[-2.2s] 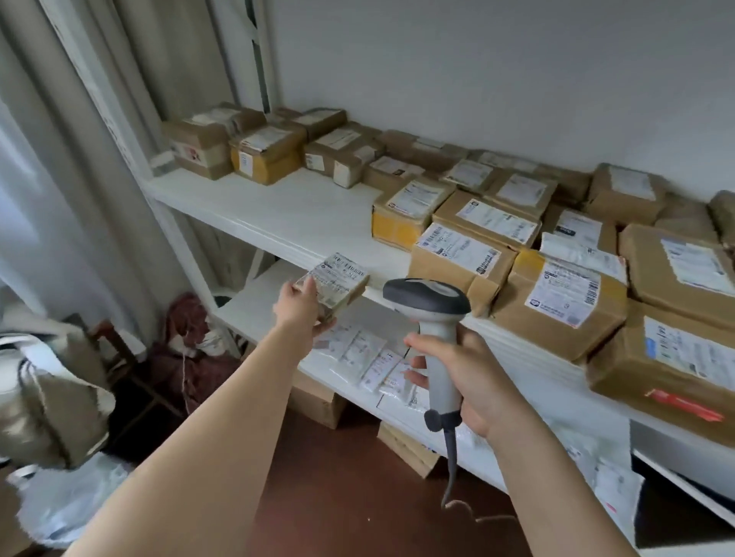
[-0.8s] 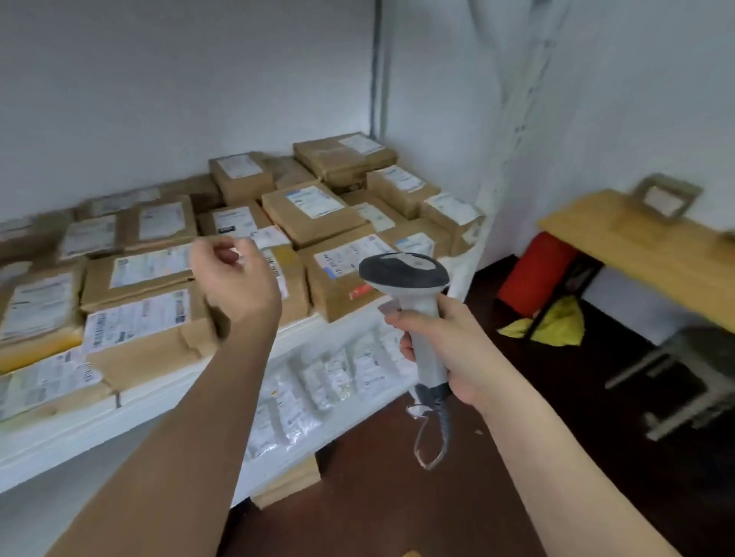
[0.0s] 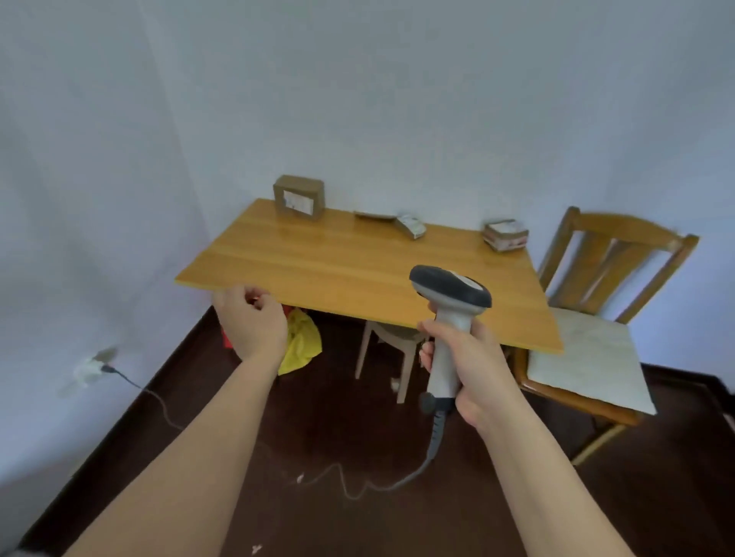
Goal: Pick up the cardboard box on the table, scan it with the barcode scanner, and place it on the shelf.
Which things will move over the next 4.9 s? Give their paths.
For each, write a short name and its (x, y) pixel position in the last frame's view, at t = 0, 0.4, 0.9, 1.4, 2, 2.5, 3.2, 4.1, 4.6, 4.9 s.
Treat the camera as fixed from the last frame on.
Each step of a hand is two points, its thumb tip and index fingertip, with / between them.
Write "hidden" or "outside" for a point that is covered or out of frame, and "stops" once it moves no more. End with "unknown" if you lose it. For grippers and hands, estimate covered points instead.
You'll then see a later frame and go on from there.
gray barcode scanner: (451, 324) (478, 224) (474, 200) (460, 212) (425, 217) (430, 206) (428, 203) (256, 316) hidden hidden
small cardboard box covered by a label: (410, 225) (410, 225) (410, 225) (411, 224) (387, 255) (385, 256) (386, 265) (109, 497) hidden hidden
left hand: (256, 302)/(265, 294) (363, 234)/(368, 236) (417, 229)/(412, 227) (415, 244)/(416, 229) (389, 273)/(391, 260) (391, 266)/(382, 262) (383, 273)/(377, 277) (165, 510)/(143, 549) unknown
right hand: (420, 320)/(426, 308) (461, 218)/(462, 219) (464, 196)/(465, 198) (452, 209)/(453, 213) (419, 210)/(416, 217) (422, 199)/(420, 207) (419, 199)/(418, 204) (254, 337)/(238, 330) unknown

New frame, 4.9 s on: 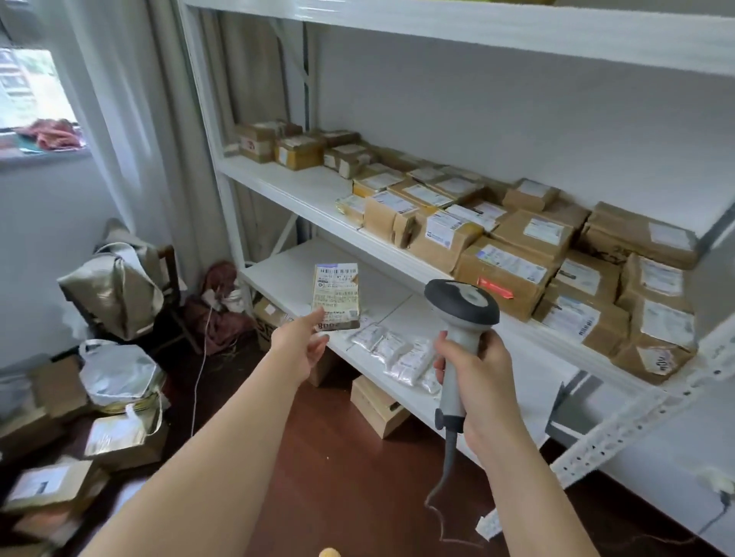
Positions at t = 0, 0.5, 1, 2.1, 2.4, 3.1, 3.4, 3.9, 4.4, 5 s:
gray barcode scanner: (461, 340) (352, 216) (340, 185) (368, 168) (364, 166) (491, 296) outside hidden hidden hidden
small cardboard box covered by a label: (336, 295) (282, 192) (313, 178) (362, 176) (361, 166) hidden hidden hidden hidden hidden
left hand: (325, 308)/(320, 317) (269, 203)/(268, 210) (294, 185)/(301, 183) (352, 184)/(356, 184) (352, 154)/(360, 151) (544, 215)/(550, 207) outside unknown
right hand: (435, 338)/(446, 325) (338, 214)/(344, 211) (329, 185)/(334, 185) (358, 168)/(364, 165) (353, 162)/(363, 165) (484, 282)/(500, 282) outside unknown

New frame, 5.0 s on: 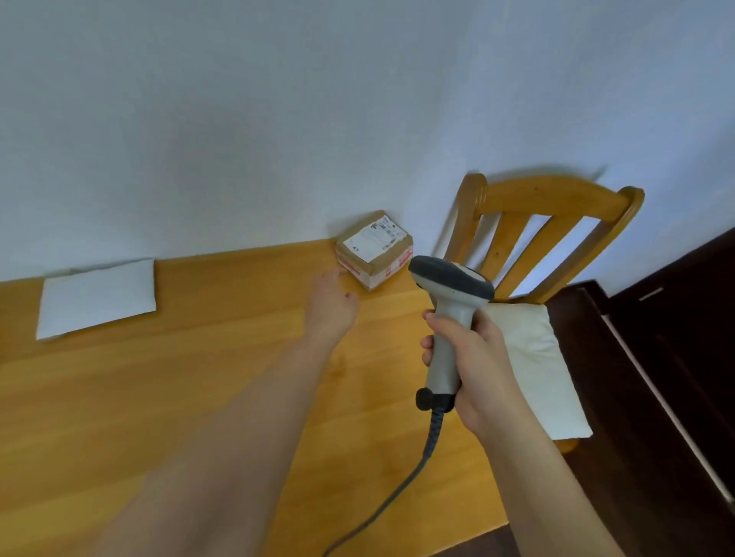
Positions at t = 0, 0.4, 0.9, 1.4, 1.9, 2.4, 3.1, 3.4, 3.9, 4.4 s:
gray barcode scanner: (450, 318) (419, 292) (403, 322) (230, 478) (187, 548) outside outside outside outside outside
cardboard box with red and white tape: (373, 248) (376, 246) (309, 329) (190, 463) (193, 473) (195, 472) (193, 471) (197, 461) (181, 471) outside
left hand: (347, 290)/(343, 268) (377, 277)/(372, 247) (303, 371)/(306, 348) (212, 499)/(193, 473) (207, 531)/(190, 476) (211, 534)/(198, 473) (242, 479)/(138, 504) (261, 469)/(148, 504) (251, 489)/(126, 518) outside
right hand: (423, 314)/(431, 300) (398, 290)/(404, 282) (380, 321)/(383, 310) (196, 481)/(193, 479) (133, 542)/(144, 537) outside outside outside outside unknown

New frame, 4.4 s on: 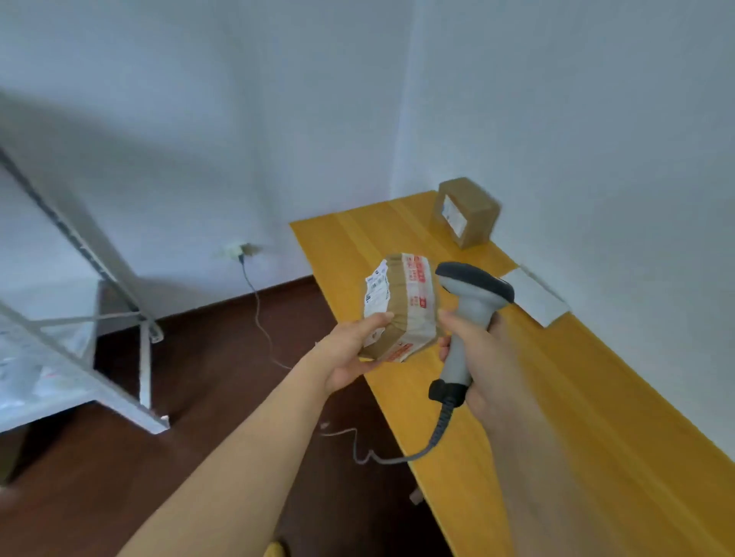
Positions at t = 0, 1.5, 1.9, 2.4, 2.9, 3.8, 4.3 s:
gray barcode scanner: (470, 322) hidden outside outside outside outside (225, 337)
cardboard box with red and white tape: (399, 307) hidden outside outside outside hidden hidden

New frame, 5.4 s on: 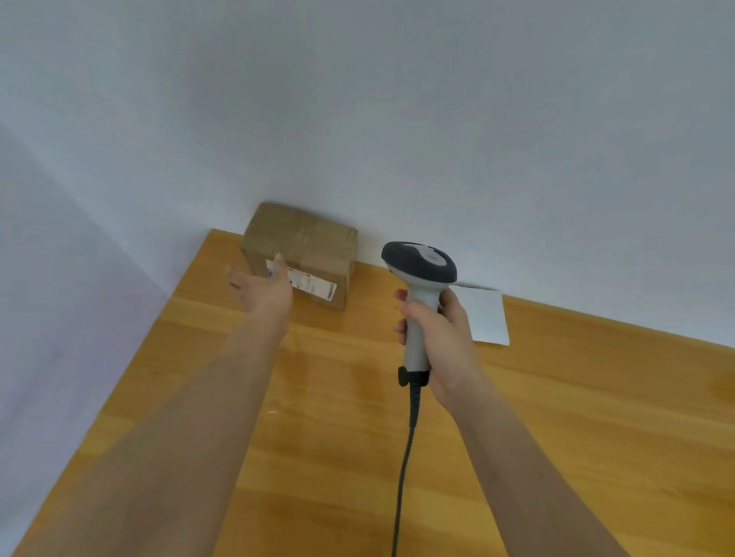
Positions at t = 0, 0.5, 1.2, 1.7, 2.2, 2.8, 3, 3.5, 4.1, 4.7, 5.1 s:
gray barcode scanner: (420, 301) (359, 274) (409, 365) (359, 382) (389, 396) (416, 405) (419, 390) (420, 370) (460, 424) hidden hidden
larger cardboard box with blue-marked label: (300, 255) (304, 254) (298, 364) (294, 361) (299, 362) (309, 360) (303, 358) (300, 357) (289, 416) hidden hidden
left hand: (277, 254)/(225, 270) (264, 246)/(255, 255) (289, 355)/(224, 363) (327, 403)/(279, 405) (328, 405)/(283, 406) (336, 412)/(297, 410) (331, 407)/(290, 406) (328, 404)/(285, 406) (311, 458)/(271, 456) unknown
right hand: (400, 304)/(403, 288) (344, 285)/(350, 266) (388, 364)/(393, 350) (346, 357)/(332, 374) (373, 361)/(356, 388) (399, 359)/(380, 398) (401, 347)/(382, 375) (403, 320)/(385, 357) (416, 435)/(416, 404) unknown

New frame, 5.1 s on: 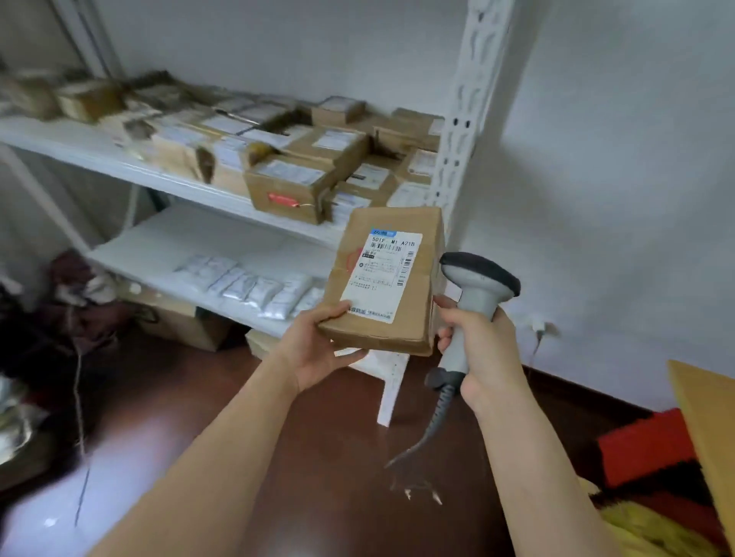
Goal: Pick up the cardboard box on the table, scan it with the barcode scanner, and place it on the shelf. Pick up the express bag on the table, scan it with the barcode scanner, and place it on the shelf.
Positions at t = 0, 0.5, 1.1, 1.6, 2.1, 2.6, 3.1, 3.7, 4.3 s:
gray barcode scanner: (473, 309) (182, 201) (72, 129) (92, 106) (119, 98) (92, 98) (134, 161) outside hidden
larger cardboard box with blue-marked label: (385, 278) (100, 201) (14, 127) (44, 95) (87, 102) (42, 71) (33, 74) hidden hidden
left hand: (354, 310)/(361, 302) (94, 231)/(111, 233) (6, 149)/(18, 156) (34, 99)/(43, 114) (63, 97)/(56, 122) (59, 94)/(57, 88) (165, 125)/(163, 122) (449, 359)/(460, 366) outside
right hand: (438, 315)/(445, 301) (157, 213)/(165, 198) (49, 130)/(59, 129) (74, 105)/(88, 105) (100, 93)/(117, 96) (80, 96)/(89, 92) (123, 149)/(147, 155) (402, 494)/(436, 522) unknown

